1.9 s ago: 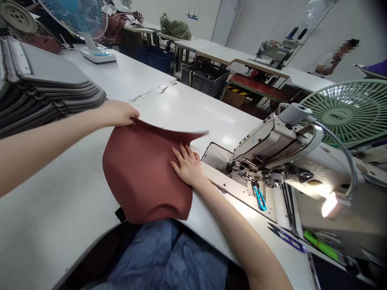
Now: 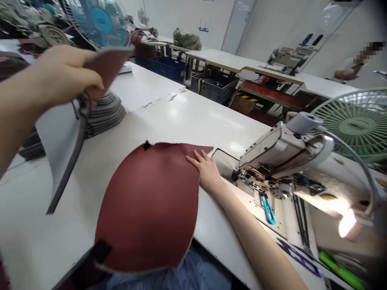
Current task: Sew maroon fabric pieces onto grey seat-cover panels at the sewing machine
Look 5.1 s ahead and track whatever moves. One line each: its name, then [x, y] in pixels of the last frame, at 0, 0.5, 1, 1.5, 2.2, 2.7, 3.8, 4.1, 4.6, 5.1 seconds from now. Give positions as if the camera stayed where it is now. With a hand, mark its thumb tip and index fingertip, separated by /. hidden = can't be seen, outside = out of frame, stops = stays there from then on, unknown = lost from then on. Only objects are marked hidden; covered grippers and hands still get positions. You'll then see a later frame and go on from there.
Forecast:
maroon fabric piece with grey backing: [151, 208] [181, 248] [203, 241] [202, 241] [200, 240] [202, 239] [200, 236] [198, 232] [199, 225] [194, 215]
grey seat-cover panel with white strips: [73, 121] [179, 175] [196, 172] [198, 172] [199, 173] [201, 172] [204, 169] [205, 165] [216, 159] [217, 151]
left hand: [99, 79]/[104, 88] [217, 200]/[215, 193] [213, 194]/[229, 192] [212, 191]/[229, 190] [218, 194]/[232, 192] [221, 196]/[234, 193] [232, 189]/[228, 194] [233, 185]/[230, 187] [208, 179]/[211, 182] [222, 188]/[227, 184]
right hand: [190, 169]/[187, 157] [217, 217]/[207, 203] [222, 219]/[210, 203] [220, 219]/[211, 202] [225, 219]/[215, 203] [225, 221]/[216, 204] [230, 212]/[222, 199] [231, 206]/[224, 193] [228, 237]/[219, 202] [225, 231]/[217, 200]

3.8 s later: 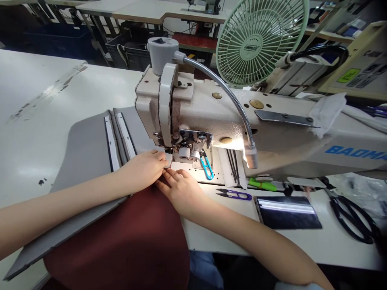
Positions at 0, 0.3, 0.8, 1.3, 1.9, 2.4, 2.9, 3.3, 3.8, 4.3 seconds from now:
maroon fabric piece with grey backing: [127, 240] [128, 235] [117, 232] [114, 223] [100, 224] [96, 213] [110, 207] [118, 208] [122, 202] [121, 203]
grey seat-cover panel with white strips: [103, 165] [104, 159] [105, 146] [112, 134] [109, 139] [102, 142] [108, 139] stops
left hand: [161, 166]/[163, 171] [164, 159]/[165, 162] [117, 173]/[133, 171] [151, 170]/[161, 160] [163, 167]/[162, 163] [166, 165]/[164, 165] [158, 168]/[165, 163] [153, 176]/[153, 176] [154, 173]/[169, 159] [155, 172]/[165, 160]
right hand: [165, 190]/[157, 180] [168, 181]/[160, 172] [169, 214]/[150, 186] [166, 210]/[149, 186] [158, 202]/[147, 178] [145, 222]/[135, 192] [152, 200]/[143, 185] [149, 219]/[134, 207] stops

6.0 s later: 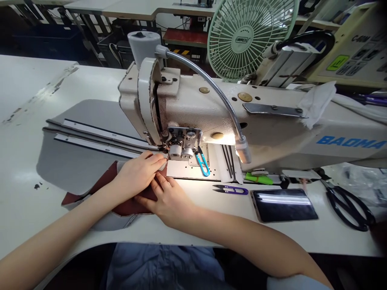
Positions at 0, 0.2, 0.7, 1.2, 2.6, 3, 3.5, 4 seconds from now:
maroon fabric piece with grey backing: [120, 201] [119, 195] [117, 191] [107, 191] [119, 153] [125, 143] [122, 138] [121, 138]
grey seat-cover panel with white strips: [94, 140] [95, 137] [94, 134] [95, 135] [96, 112] [98, 104] stops
left hand: [155, 168]/[164, 163] [155, 162]/[162, 161] [157, 163]/[160, 164] [147, 169]/[156, 165] [155, 164]/[162, 167] [157, 158]/[162, 162] [159, 157]/[159, 158] [156, 155]/[158, 157]
right hand: [151, 204]/[137, 194] [152, 199]/[137, 192] [154, 192]/[139, 185] [156, 195]/[146, 185] [157, 193]/[151, 176] [158, 181]/[156, 165] [163, 171]/[157, 163] [164, 173]/[157, 168]

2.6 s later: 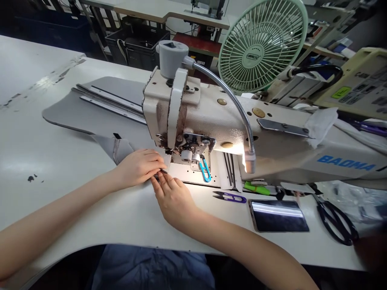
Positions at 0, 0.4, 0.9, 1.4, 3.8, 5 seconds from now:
maroon fabric piece with grey backing: [124, 151] [130, 142] [127, 137] [127, 137] outside [33, 279]
grey seat-cover panel with white strips: [106, 109] [109, 101] [107, 99] [107, 101] [83, 170] [86, 164]
left hand: [159, 166]/[164, 169] [161, 160]/[165, 164] [163, 159]/[162, 160] [160, 157]/[161, 159] [111, 184]/[129, 172] [150, 190]/[143, 191]
right hand: [158, 195]/[153, 178] [160, 183]/[159, 167] [165, 173]/[161, 165] [167, 176]/[160, 170] [154, 187]/[156, 179] unknown

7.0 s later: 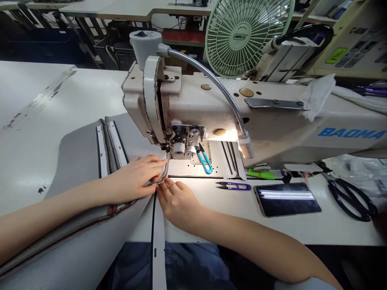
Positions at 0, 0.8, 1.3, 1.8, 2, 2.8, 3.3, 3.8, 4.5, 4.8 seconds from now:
maroon fabric piece with grey backing: [73, 254] [71, 263] [71, 260] [57, 254] [54, 259] [79, 259] [89, 258] [95, 254] [101, 227] [109, 216]
grey seat-cover panel with white strips: [97, 165] [93, 166] [94, 164] [95, 155] [89, 156] [92, 164] [91, 162] [90, 154] [95, 146] [97, 143]
long white plastic strip with black edge: [158, 238] [161, 235] [157, 237] [157, 240] [159, 236] [159, 221] [158, 215] [162, 206] [160, 196] [162, 188]
right hand: [163, 195]/[158, 186] [166, 188]/[160, 180] [164, 193]/[158, 183] [148, 206]/[144, 188] [151, 209]/[151, 190] [159, 190]/[162, 172] [156, 201]/[160, 179] [161, 198]/[162, 187] [161, 194]/[160, 182] [161, 191]/[162, 179]

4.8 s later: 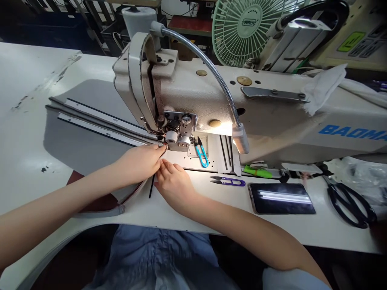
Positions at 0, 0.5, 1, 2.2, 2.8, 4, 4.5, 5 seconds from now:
maroon fabric piece with grey backing: [103, 197] [105, 184] [101, 177] [112, 148] [117, 135] [114, 123] [70, 163] [4, 259]
grey seat-cover panel with white strips: [94, 127] [93, 123] [95, 121] [97, 102] [98, 92] [98, 89] [84, 129] [58, 188]
long white plastic strip with black edge: [156, 177] [156, 171] [165, 156] hidden hidden hidden [142, 153] [100, 231]
left hand: [157, 160]/[164, 150] [158, 157]/[163, 150] [154, 164]/[162, 155] [153, 154]/[162, 154] [154, 151]/[163, 150] [151, 140]/[157, 139] [113, 168]/[124, 162] outside
right hand: [156, 180]/[157, 169] [155, 177]/[157, 168] [159, 176]/[159, 173] [162, 165]/[158, 159] [164, 160]/[155, 157] [164, 159]/[153, 157] [164, 163]/[157, 162] [130, 151]/[134, 157]

